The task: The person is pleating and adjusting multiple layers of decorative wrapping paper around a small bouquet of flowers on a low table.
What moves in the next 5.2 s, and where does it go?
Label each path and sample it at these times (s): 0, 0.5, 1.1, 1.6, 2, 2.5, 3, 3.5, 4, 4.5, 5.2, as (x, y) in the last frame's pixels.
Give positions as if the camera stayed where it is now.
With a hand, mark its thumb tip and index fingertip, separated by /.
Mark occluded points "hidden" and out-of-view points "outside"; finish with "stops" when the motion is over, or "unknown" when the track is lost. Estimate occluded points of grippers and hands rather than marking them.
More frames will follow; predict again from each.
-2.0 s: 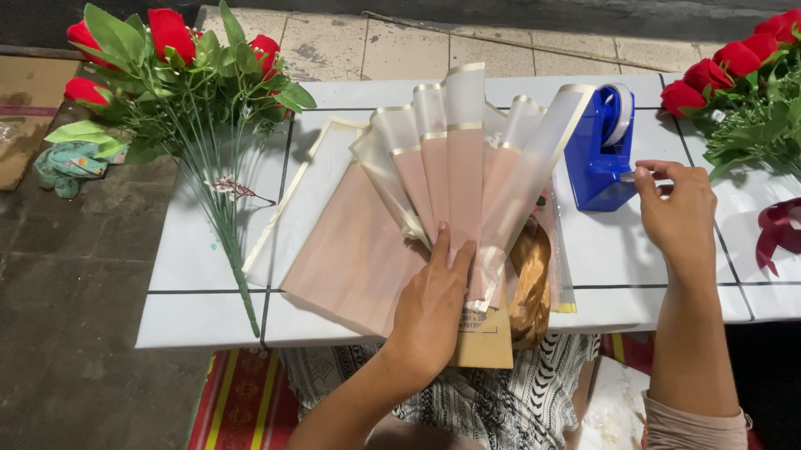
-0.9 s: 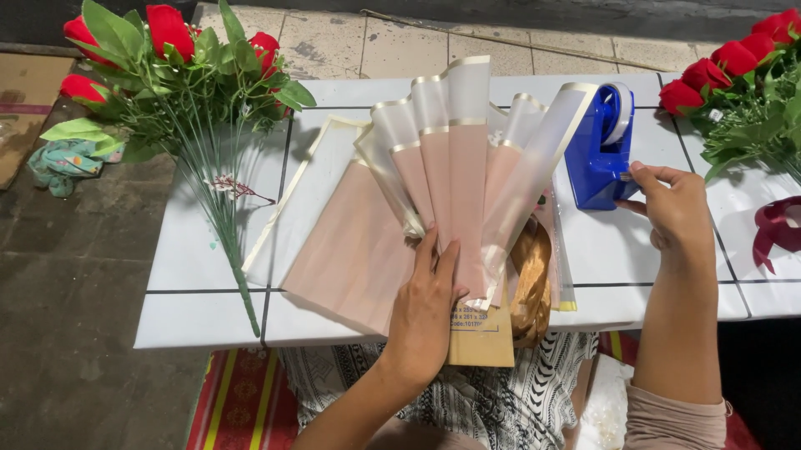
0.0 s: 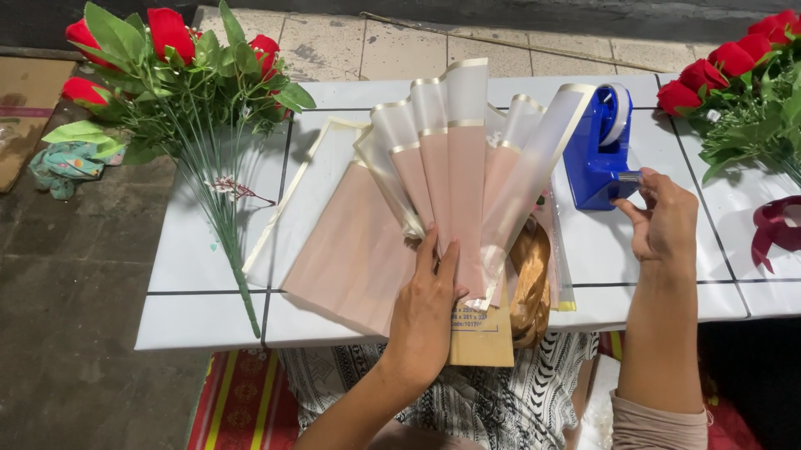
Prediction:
piece of clear tape: hidden (643, 180) (624, 198) (623, 201) (616, 226) (467, 260) (461, 256) (459, 260) (456, 261) hidden hidden
left hand: (457, 293)/(449, 240) (455, 292)/(449, 241) (456, 293)/(449, 242) (456, 294)/(449, 244) (459, 291)/(449, 242) (450, 296)/(435, 223) (453, 295)/(442, 226) (451, 292)/(431, 215) (455, 293)/(424, 210) (461, 292)/(416, 211) (441, 264)/(433, 266)
right hand: (650, 173)/(641, 172) (654, 181)/(642, 171) (624, 198)/(618, 218) (621, 204)/(617, 227) (617, 228)/(619, 247) (468, 273)/(467, 264) (470, 269)/(464, 258) (474, 271)/(470, 263) (466, 266)/(444, 222) (460, 260)/(438, 233) (466, 263)/(441, 237)

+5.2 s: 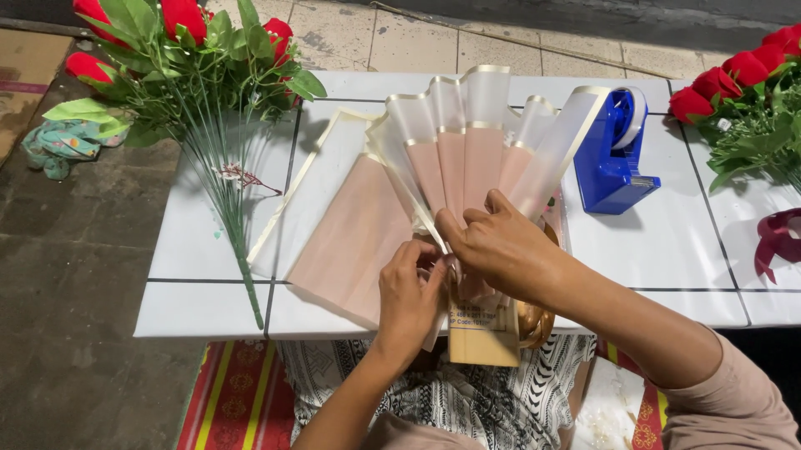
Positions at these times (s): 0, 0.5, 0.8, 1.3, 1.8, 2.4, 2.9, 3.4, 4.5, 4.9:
left hand: (450, 259)/(441, 260) (436, 253)/(435, 271) (437, 253)/(440, 266) (446, 254)/(438, 263) (446, 267)/(443, 256) (461, 293)/(446, 260) (486, 309)/(449, 258) (491, 307)/(441, 255) (495, 281)/(485, 239) (494, 280)/(481, 230)
right hand: (474, 258)/(452, 231) (478, 259)/(468, 231) (477, 263)/(468, 234) (482, 259)/(484, 228) (486, 261)/(489, 244) (471, 263)/(486, 246) (471, 262)/(486, 246) (475, 261)/(490, 244) (531, 279)/(530, 249) (598, 218)/(599, 203)

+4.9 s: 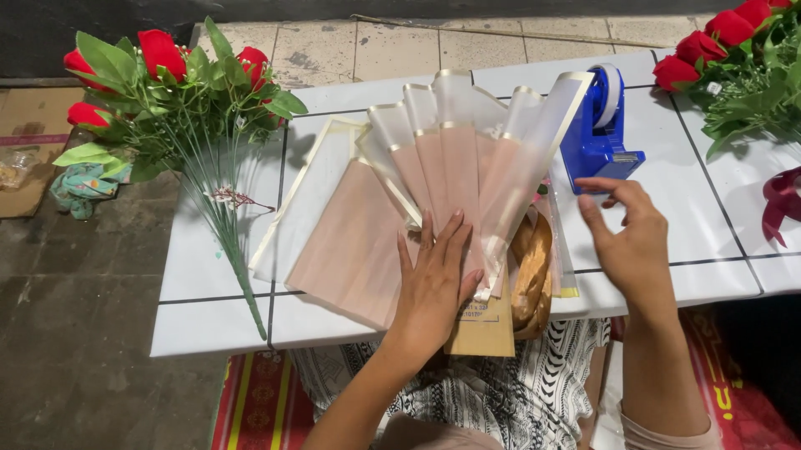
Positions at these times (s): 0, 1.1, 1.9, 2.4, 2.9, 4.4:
piece of clear tape: hidden hidden (637, 170) (615, 189) (610, 194) (485, 261)
left hand: (482, 276)/(464, 228) (483, 275)/(463, 224) (481, 275)/(462, 225) (481, 275)/(463, 224) (483, 275)/(463, 225) (481, 291)/(474, 255)
right hand: (578, 203)/(578, 188) (633, 146)/(625, 159) (642, 179)/(641, 195) (618, 189)/(610, 207) (613, 195)/(610, 210) (476, 268)/(476, 273)

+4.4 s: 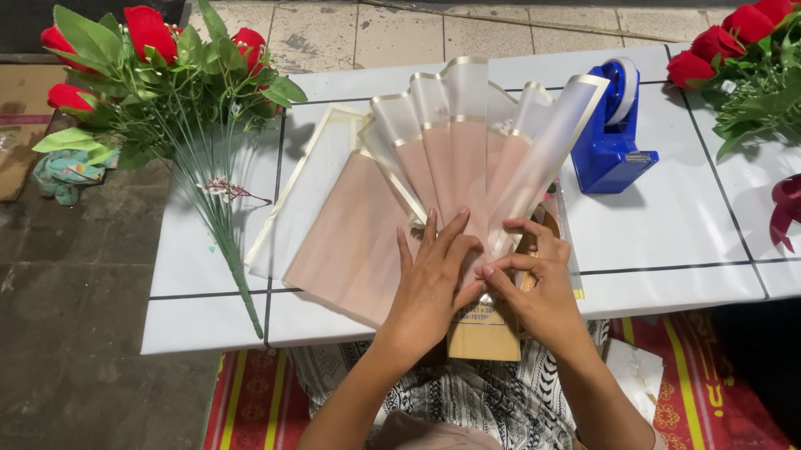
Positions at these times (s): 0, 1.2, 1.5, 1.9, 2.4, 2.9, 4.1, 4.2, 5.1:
piece of clear tape: (488, 260) (486, 272) (486, 282) (488, 288) hidden hidden hidden hidden hidden
left hand: (483, 290)/(476, 254) (478, 269)/(469, 243) (489, 280)/(468, 247) (493, 281)/(463, 230) (493, 282)/(469, 245) (491, 284)/(468, 244) (467, 196)/(459, 156) (470, 198)/(460, 157) (465, 181)/(459, 140)
right hand: (479, 267)/(478, 272) (483, 303)/(488, 308) (480, 305)/(485, 316) (504, 327)/(481, 315) (517, 331)/(505, 341) (497, 331)/(480, 318) (468, 301)/(474, 249) (467, 302)/(472, 251) (461, 336)/(469, 264)

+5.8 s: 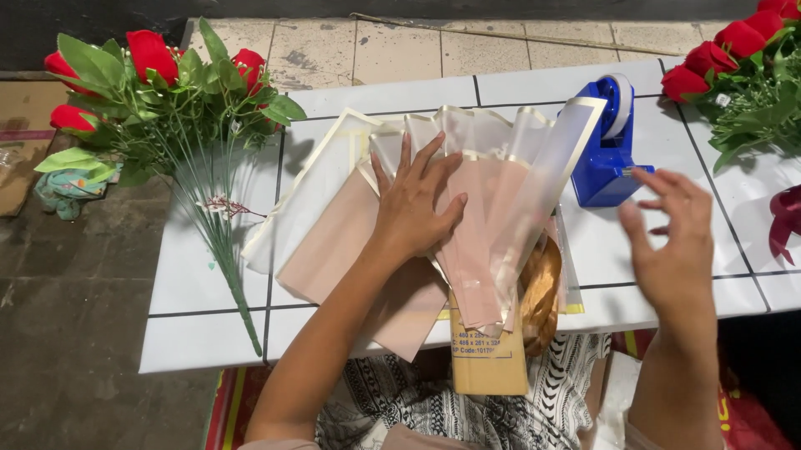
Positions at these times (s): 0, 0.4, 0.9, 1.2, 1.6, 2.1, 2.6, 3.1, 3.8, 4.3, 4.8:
piece of clear tape: hidden hidden hidden hidden hidden hidden (641, 186) (645, 185) (645, 187) (642, 193) (622, 216)
right hand: (621, 210)/(629, 177) (639, 154)/(634, 166) (631, 159)/(631, 165) (635, 160)/(630, 172) (647, 164)/(636, 167) (669, 169)/(656, 179) (657, 185)/(641, 192) (661, 182)/(647, 196) (658, 193)/(649, 197) (654, 205)/(644, 210) (633, 214)/(626, 222)

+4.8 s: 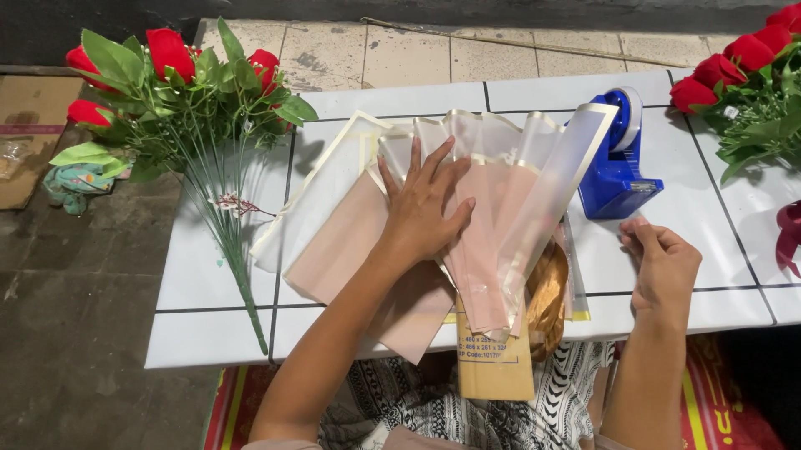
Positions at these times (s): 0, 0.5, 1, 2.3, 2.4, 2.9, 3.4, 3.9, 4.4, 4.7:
piece of clear tape: (630, 222) (621, 234) (543, 168) (488, 149) (487, 148) (490, 149) (489, 148) (490, 146) (489, 143) (482, 148)
right hand: (640, 220)/(633, 228) (628, 232)/(627, 235) (558, 172)/(557, 159) (495, 144)/(500, 142) (494, 145)/(496, 143) (507, 141)/(496, 143) (503, 141)/(493, 141) (502, 152)/(491, 124) (512, 135)/(495, 110) (486, 159)/(475, 118)

